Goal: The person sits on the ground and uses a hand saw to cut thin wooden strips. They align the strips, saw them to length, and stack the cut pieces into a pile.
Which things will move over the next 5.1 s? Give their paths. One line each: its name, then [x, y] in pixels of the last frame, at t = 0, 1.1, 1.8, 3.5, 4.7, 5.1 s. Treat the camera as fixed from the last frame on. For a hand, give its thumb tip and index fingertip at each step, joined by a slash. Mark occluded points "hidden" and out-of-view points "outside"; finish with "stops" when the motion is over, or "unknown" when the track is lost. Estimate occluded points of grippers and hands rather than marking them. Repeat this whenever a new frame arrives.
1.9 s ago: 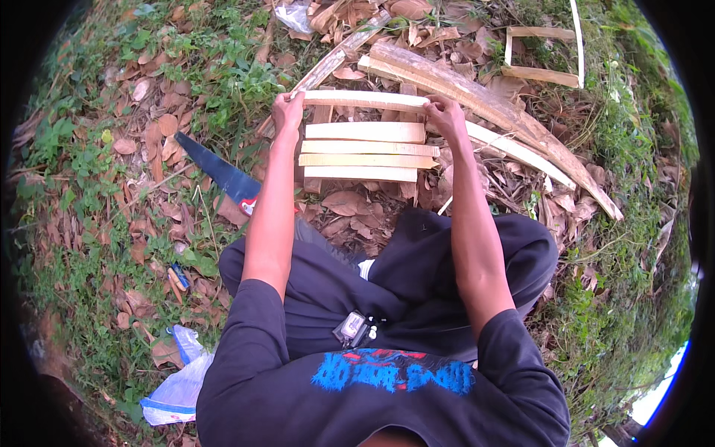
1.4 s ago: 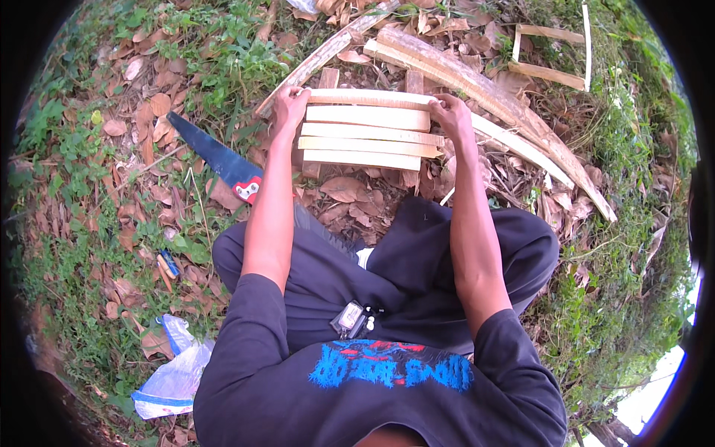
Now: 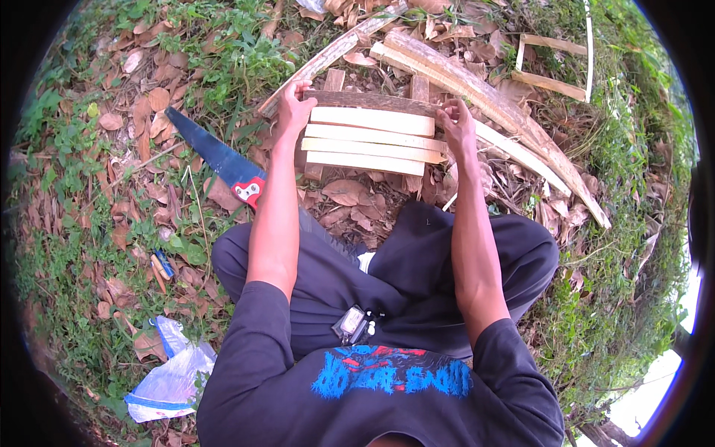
short wooden slat with bark on one side: [371, 101] [372, 62] [402, 26] stops
pale wooden slat: [518, 152] [518, 152] [510, 149] [589, 281] stops
left hand: [314, 98]/[309, 83] [301, 52]/[301, 45] [302, 112]/[304, 106] [290, 125]/[288, 118] [297, 118]/[296, 113] [308, 124]/[302, 116]
right hand: [440, 111]/[445, 105] [458, 82]/[459, 79] [467, 123]/[468, 114] [601, 272]/[601, 269] [524, 126]/[521, 129] [531, 131]/[528, 131]

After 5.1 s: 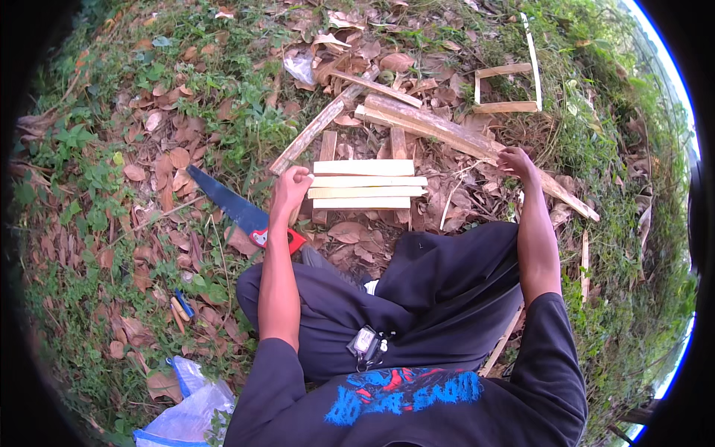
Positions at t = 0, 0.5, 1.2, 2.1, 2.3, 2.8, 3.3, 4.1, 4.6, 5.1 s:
left hand: [312, 177]/[306, 172] [289, 167]/[273, 154] [283, 167]/[265, 159] [278, 167]/[270, 164] [268, 164]/[259, 160] [242, 187]/[240, 177] [231, 195]/[230, 188] [236, 203]/[235, 195] [251, 210]/[247, 203] [253, 205]/[249, 197]
right hand: [500, 152]/[497, 154] [498, 153]/[495, 156] [507, 162]/[504, 164] [533, 166]/[532, 167] [533, 158]/[532, 157] [545, 169]/[550, 165] [565, 247]/[572, 240] [493, 347]/[500, 345] [552, 229]/[550, 218] [479, 195]/[478, 193]

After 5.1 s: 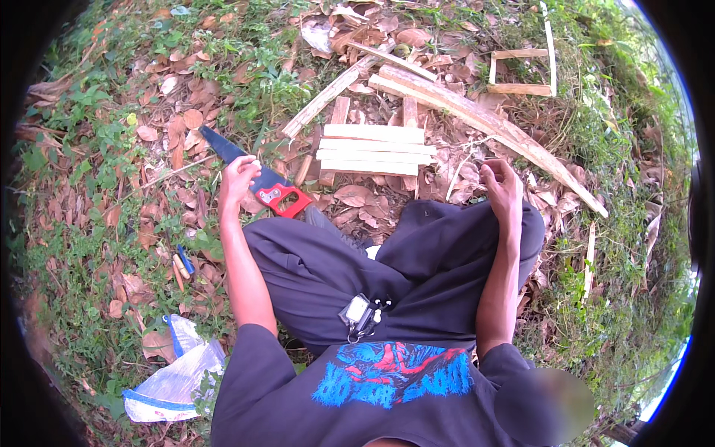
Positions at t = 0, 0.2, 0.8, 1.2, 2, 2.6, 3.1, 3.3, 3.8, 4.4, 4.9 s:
short wooden slat with bark on one side: [393, 59] [393, 59] [393, 59] [393, 59] [385, 60] [443, 64] [525, 99] [499, 108] [491, 151] stops
medium-length wooden strip with mottled bark: [326, 96] [326, 96] [343, 87] [308, 85] [233, 97] [244, 97] [233, 50] [210, 48] [196, 47] [229, 18] [326, 10]
left hand: [259, 164]/[256, 157] [286, 132]/[276, 121] [304, 127]/[297, 117] [256, 105]/[256, 107] [176, 147]/[181, 148] [185, 126]/[192, 132] [178, 137]/[195, 133] [179, 136]/[198, 127] [187, 131]/[202, 137] [189, 125]/[208, 126] [206, 111]/[226, 118]
right hand: [485, 166]/[485, 164] [483, 165]/[484, 164] [478, 175]/[481, 174] [472, 175]/[475, 173] [423, 80]/[422, 63] [483, 76]/[490, 80] [539, 134]/[544, 149] [521, 132]/[531, 144] [534, 151]/[535, 152] [558, 164]/[556, 165] [488, 138]/[470, 128]

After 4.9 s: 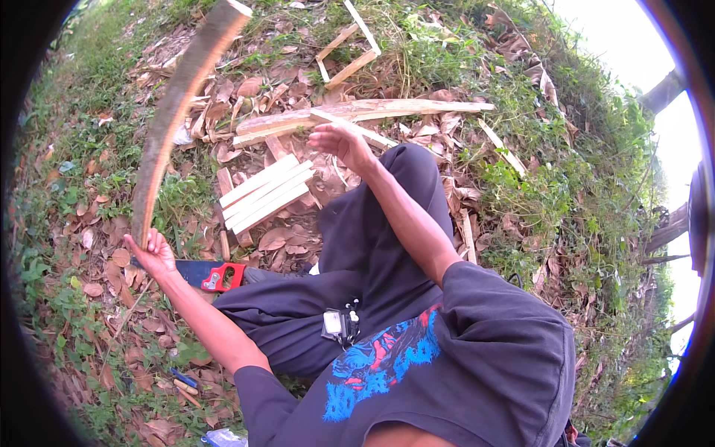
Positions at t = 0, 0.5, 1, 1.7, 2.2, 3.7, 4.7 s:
medium-length wooden strip with mottled bark: [170, 110] [238, 140] [181, 174] stops
long wide wooden plank with bark on one side: [366, 108] [366, 108] [366, 108] [322, 83] [296, 128] [309, 126] [319, 135]
left hand: [124, 239]/[142, 237] [156, 209]/[171, 209] [141, 241]/[148, 239] [143, 233]/[148, 231] [144, 231]/[150, 227] [220, 188]/[217, 188] [286, 162]/[280, 145]
right hand: [332, 124]/[316, 127] [332, 124]/[323, 129] [369, 119]/[364, 102] [353, 91]/[346, 70] [325, 128]/[317, 109] [424, 125]/[424, 109] [333, 126]/[330, 119]

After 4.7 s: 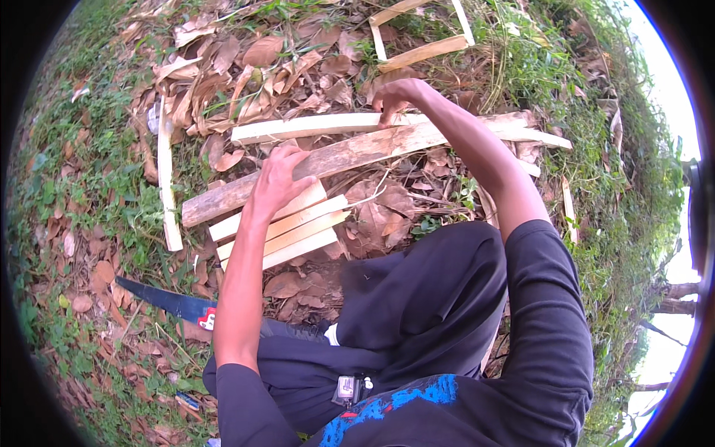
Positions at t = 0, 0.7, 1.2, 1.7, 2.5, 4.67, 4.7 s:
long wide wooden plank with bark on one side: [369, 148] [370, 145] [360, 147] [364, 141] [363, 157] [356, 125] [356, 125]
left hand: [313, 181]/[307, 151] [223, 184]/[208, 164] [230, 198]/[218, 179] [215, 181]/[209, 175] [213, 185]/[209, 165] [189, 270]/[196, 269] [189, 271]/[197, 270]
right hand: [387, 128]/[384, 112] [333, 160]/[324, 133] [338, 170]/[320, 147] [325, 141]/[334, 138] [316, 167]/[306, 142] [275, 212]/[267, 180] [276, 208]/[267, 174]

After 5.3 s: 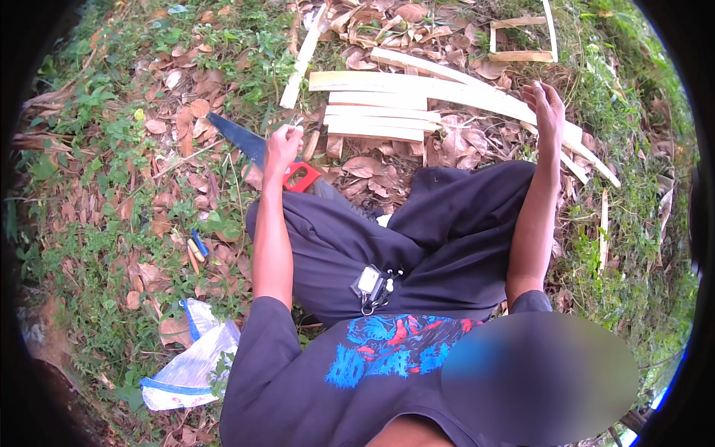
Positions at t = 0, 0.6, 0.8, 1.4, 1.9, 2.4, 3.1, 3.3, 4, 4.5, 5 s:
long wide wooden plank with bark on one side: [458, 93] [458, 93] [458, 93] [455, 96] [467, 100] [467, 101] [468, 103] stops
hand saw with red handle and blue blade: [256, 149] [256, 149] [256, 149] [256, 149] [256, 149] [256, 149] [262, 154] [263, 157] [384, 79] [431, 108] [429, 103]
left hand: [302, 130]/[300, 134] [309, 139]/[305, 140] [310, 142]/[306, 142] [310, 147]/[306, 146] [314, 150]/[309, 147] [309, 155]/[299, 160] [312, 170]/[297, 175] [306, 169]/[293, 174] [359, 128]/[377, 147] [417, 159]/[421, 155] [413, 151]/[410, 156]
right hand: [531, 86]/[529, 85] [502, 86]/[501, 86] [495, 86]/[495, 86] [462, 97]/[445, 81] [476, 112]/[462, 83] [468, 108]/[472, 89] [469, 92]/[471, 83] [461, 88]/[467, 84] [441, 80]/[451, 90] [453, 87]/[453, 91] [452, 88]/[452, 93]

